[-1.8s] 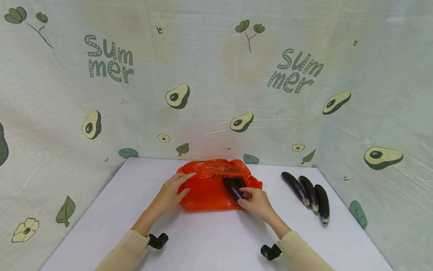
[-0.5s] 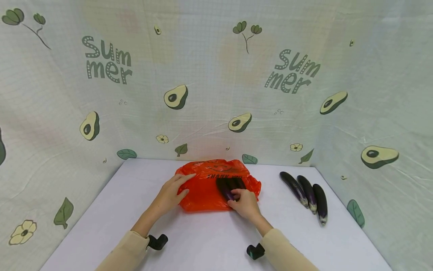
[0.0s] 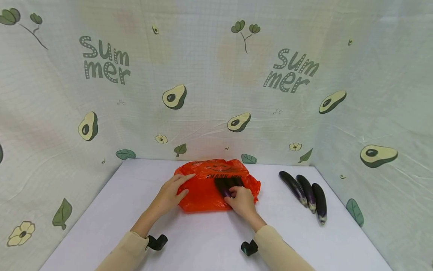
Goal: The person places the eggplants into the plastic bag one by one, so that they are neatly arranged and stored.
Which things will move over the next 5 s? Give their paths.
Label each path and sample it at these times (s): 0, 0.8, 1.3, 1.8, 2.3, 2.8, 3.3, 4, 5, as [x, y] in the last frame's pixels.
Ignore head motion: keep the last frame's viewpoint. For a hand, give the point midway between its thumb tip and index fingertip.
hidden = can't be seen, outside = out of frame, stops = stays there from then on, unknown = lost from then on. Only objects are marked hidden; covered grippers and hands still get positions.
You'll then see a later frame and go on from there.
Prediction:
right hand: [228, 197] [227, 194] [233, 195] [262, 185] [289, 179] [296, 183] [297, 188] [297, 191] [293, 192]

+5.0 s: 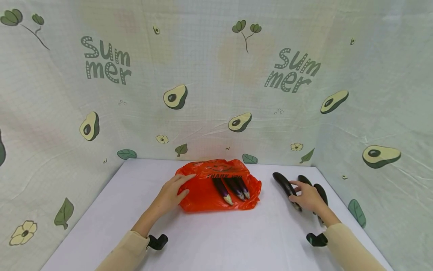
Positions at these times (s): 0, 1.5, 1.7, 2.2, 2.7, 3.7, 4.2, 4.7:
long dark purple eggplant: [288, 190] [262, 201] [257, 200] [242, 195] [232, 193] [220, 192] [217, 192] [216, 193]
right hand: [294, 192] [267, 206] [261, 205] [245, 200] [234, 195] [221, 193] [218, 194] [217, 197]

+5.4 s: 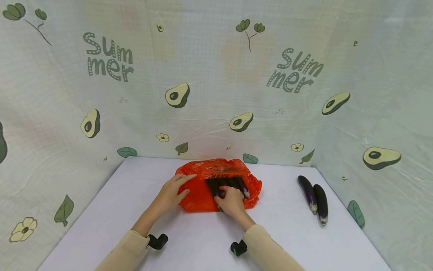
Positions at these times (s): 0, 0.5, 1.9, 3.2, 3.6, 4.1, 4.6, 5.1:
curved dark purple eggplant: [309, 192] [309, 192] [309, 192] [308, 190] [302, 191] [298, 194] [297, 195] [287, 191]
right hand: [218, 195] [217, 193] [276, 188] [312, 192] [308, 194] [305, 198] [303, 200] [294, 195]

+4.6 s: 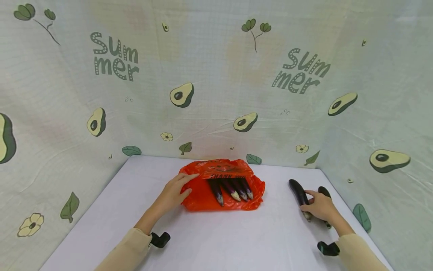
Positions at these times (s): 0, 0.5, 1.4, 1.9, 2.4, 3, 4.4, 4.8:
curved dark purple eggplant: [301, 197] [291, 192] [266, 197] [251, 201] [237, 199] [223, 194] [211, 196] [210, 193]
right hand: [308, 202] [298, 197] [270, 203] [256, 208] [239, 205] [224, 195] [213, 201] [211, 198]

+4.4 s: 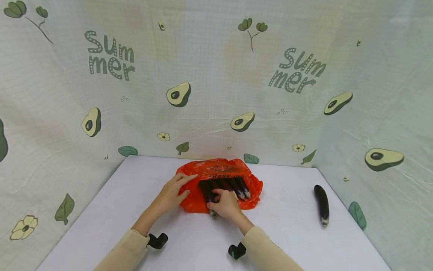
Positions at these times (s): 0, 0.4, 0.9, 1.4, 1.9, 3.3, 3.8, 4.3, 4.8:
right hand: [210, 200] [209, 198] [208, 199] [208, 197] [209, 196] [316, 197] [330, 204] [329, 208] [330, 211]

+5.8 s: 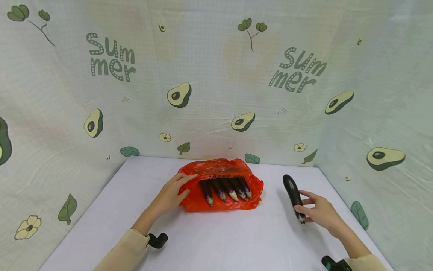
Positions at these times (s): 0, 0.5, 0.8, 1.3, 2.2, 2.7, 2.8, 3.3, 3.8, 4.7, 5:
dark purple eggplant: [295, 198] [273, 202] [262, 203] [245, 202] [221, 197] [212, 196] [211, 196] [205, 197] [201, 198] [200, 196] [199, 195]
right hand: [301, 202] [278, 208] [267, 210] [248, 208] [221, 198] [213, 197] [211, 198] [206, 199] [203, 203] [203, 202] [201, 200]

